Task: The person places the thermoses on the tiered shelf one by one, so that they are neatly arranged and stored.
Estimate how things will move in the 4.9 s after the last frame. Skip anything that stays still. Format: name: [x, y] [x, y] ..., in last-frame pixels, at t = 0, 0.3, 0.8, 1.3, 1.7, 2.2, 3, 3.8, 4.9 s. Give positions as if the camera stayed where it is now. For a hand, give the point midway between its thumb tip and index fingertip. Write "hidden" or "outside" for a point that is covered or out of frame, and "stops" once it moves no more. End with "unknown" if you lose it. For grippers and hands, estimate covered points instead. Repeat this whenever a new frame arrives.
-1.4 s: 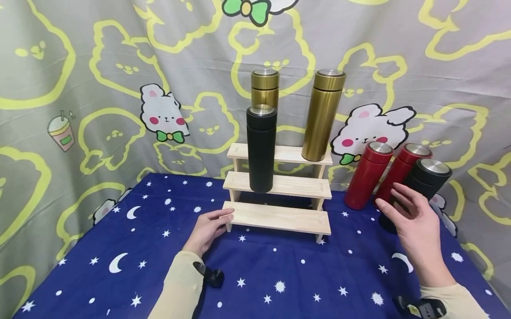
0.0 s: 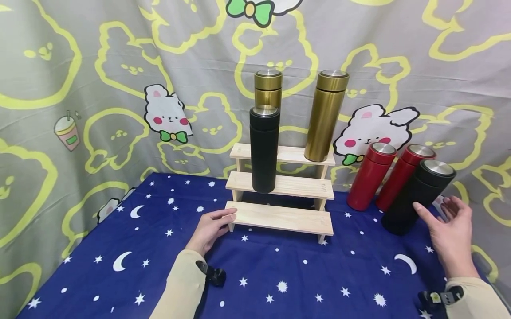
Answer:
black thermos with silver top: [418, 197] [418, 197] [417, 196] [417, 196] [417, 198] [410, 195] [390, 184] [370, 175] [338, 160]
right hand: [439, 202] [430, 198] [417, 199] [413, 200] [412, 202] [406, 198] [387, 189] [368, 181] [336, 164]

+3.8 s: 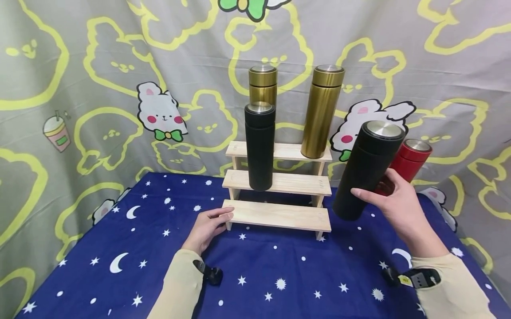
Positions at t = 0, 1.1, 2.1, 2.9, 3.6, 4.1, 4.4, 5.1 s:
black thermos with silver top: [367, 171] [335, 156] [324, 149] stops
right hand: [365, 177] [333, 160] [325, 152] [345, 166] [375, 180] [385, 179] [381, 179] [378, 175]

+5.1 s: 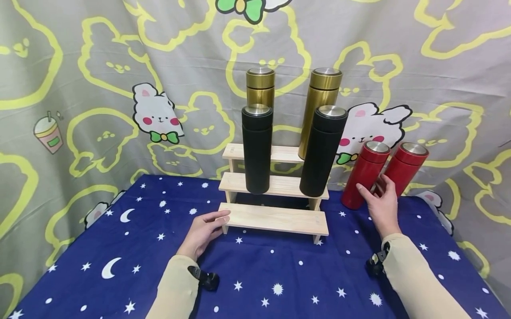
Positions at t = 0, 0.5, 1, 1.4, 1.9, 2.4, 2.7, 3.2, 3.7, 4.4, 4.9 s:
red thermos with silver top: [366, 175] [364, 176] [365, 175] [366, 179] [370, 184] [372, 186] [375, 188] [375, 192] [372, 193] [364, 194] [358, 192]
right hand: [375, 179] [370, 179] [368, 180] [369, 183] [372, 190] [375, 192] [377, 194] [378, 198] [376, 199] [366, 201] [361, 199]

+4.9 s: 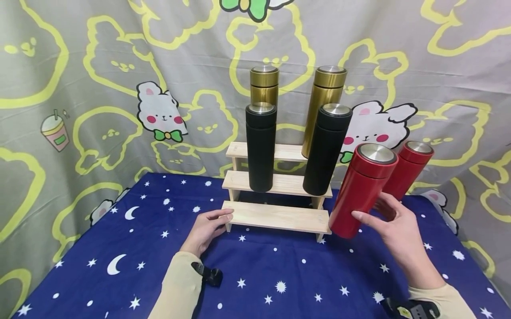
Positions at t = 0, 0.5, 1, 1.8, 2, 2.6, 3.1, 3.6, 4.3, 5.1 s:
red thermos with silver top: [363, 191] [350, 191] [337, 192] [308, 185] [305, 185] [288, 187] [269, 185] [258, 184] stops
right hand: [365, 198] [352, 199] [338, 200] [311, 191] [308, 192] [291, 194] [273, 192] [261, 191] [260, 193] [275, 198]

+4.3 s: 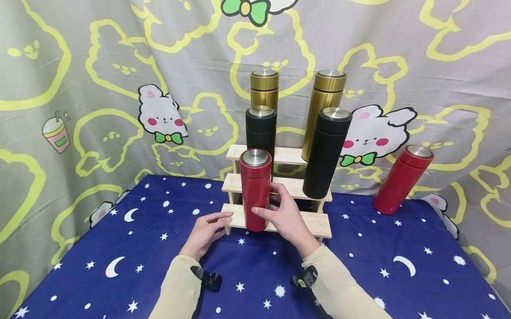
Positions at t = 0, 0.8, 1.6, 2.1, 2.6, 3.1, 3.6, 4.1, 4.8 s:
right hand: [259, 196] [274, 202] [305, 207] [332, 205] [359, 200] [388, 199] [407, 196] [417, 188] [416, 179]

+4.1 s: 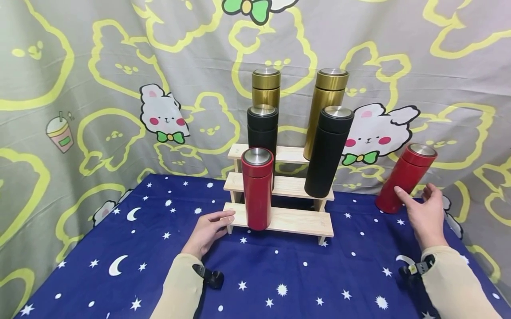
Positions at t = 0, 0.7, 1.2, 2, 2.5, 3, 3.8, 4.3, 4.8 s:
red thermos with silver top: [406, 178] [406, 178] [405, 178] [402, 181] [399, 184] [398, 188] [388, 193] [379, 194] [369, 194]
right hand: [420, 187] [418, 178] [410, 176] [403, 180] [399, 185] [399, 188] [390, 192] [378, 193] [366, 194]

